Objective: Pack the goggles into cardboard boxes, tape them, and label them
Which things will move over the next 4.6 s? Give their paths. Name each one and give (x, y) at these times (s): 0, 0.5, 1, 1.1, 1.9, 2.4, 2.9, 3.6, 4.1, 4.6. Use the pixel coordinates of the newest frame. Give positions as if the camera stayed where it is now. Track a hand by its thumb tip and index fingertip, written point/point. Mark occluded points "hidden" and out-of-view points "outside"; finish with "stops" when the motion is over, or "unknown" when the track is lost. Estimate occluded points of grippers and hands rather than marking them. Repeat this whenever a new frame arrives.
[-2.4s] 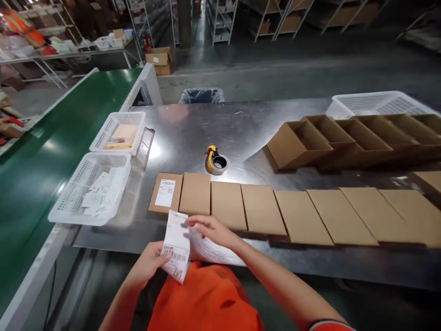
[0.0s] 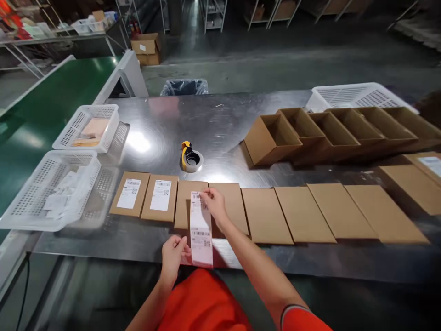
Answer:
strip of shipping labels: (201, 241) (197, 246) (196, 272) (186, 288) (222, 312) (239, 256) (228, 280) outside (289, 276) (296, 307)
white shipping label: (200, 211) (191, 232) (193, 200) (191, 199) (192, 203) stops
white shipping label: hidden hidden (197, 259) (185, 277) (222, 306) (232, 222) (222, 208) stops
white shipping label: hidden hidden hidden hidden hidden hidden (221, 265) outside (265, 222) (259, 215)
white shipping label: hidden hidden hidden hidden hidden hidden hidden hidden (281, 268) (286, 296)
left hand: (189, 235)/(185, 247) (189, 219)/(191, 222) (192, 285)/(193, 288) (183, 306)/(186, 300) (214, 328)/(199, 288) (236, 248)/(230, 256) (240, 310)/(231, 303) outside/(266, 311) (295, 282)/(282, 278) outside/(308, 330)
right hand: (197, 194)/(197, 198) (190, 215)/(190, 218) (192, 185)/(193, 181) (185, 195)/(188, 184) (221, 291)/(222, 282) (228, 201)/(227, 203) (213, 209)/(209, 193) (305, 330)/(299, 321) (269, 200)/(268, 203) (257, 208)/(249, 194)

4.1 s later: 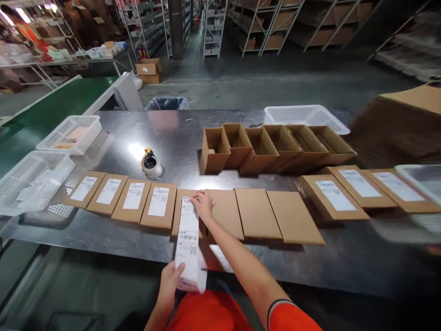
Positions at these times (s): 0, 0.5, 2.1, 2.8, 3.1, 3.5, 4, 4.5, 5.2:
strip of shipping labels: (188, 257) (177, 278) (227, 282) outside outside (273, 256) (288, 284) outside outside
white shipping label: (187, 252) (175, 270) (220, 208) stops
white shipping label: hidden hidden (224, 270) (263, 324) (291, 313) (255, 209) (250, 209) stops
white shipping label: hidden hidden hidden outside outside (272, 247) hidden hidden outside
left hand: (187, 260)/(188, 261) (180, 301)/(182, 298) (234, 302)/(229, 297) outside/(255, 330) (301, 297)/(283, 285) (282, 270)/(274, 272) (280, 289)/(272, 275) outside/(275, 312) outside/(289, 268)
right hand: (193, 196)/(192, 199) (180, 201)/(181, 191) (211, 216)/(208, 201) (265, 298)/(260, 285) (285, 283)/(281, 278) (252, 190)/(250, 193) (242, 204)/(242, 189) outside outside

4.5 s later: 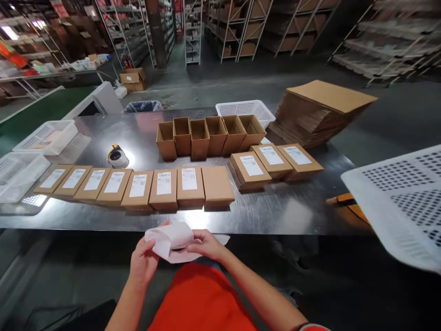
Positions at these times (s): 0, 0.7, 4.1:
strip of shipping labels: (176, 242) (208, 238) hidden
white shipping label: hidden (205, 239) (172, 186)
left hand: (157, 235)/(166, 228) (202, 229)/(185, 204) (42, 313)/(45, 308)
right hand: (188, 249)/(183, 240) (209, 231)/(206, 232) (131, 215)/(132, 210)

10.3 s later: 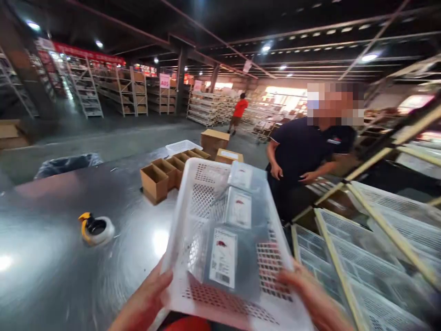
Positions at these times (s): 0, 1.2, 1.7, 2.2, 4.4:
white plastic basket: (227, 244) (197, 209) stops
clear goggles case: (242, 177) (178, 198) stops
clear goggles case: (240, 210) (194, 200) (194, 200) (194, 200) (193, 209)
clear goggles case: (231, 260) (175, 253) stops
bunch of three open cardboard boxes: (164, 177) (164, 177) (162, 179) (130, 169) (76, 289)
left hand: (173, 266)/(183, 250) (179, 250)/(177, 251) unknown
right hand: (261, 274)/(249, 251) (194, 179)/(195, 175) (159, 172)/(165, 162) (146, 165)/(135, 139) (196, 221)/(197, 208)

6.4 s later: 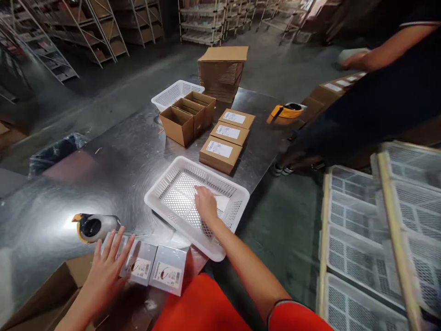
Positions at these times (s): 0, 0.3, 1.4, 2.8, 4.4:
strip of shipping labels: (215, 200) (198, 205) hidden hidden hidden
left hand: (121, 267)/(133, 238) (105, 300)/(108, 270) unknown
right hand: (195, 200)/(193, 192) (203, 199)/(203, 200) unknown

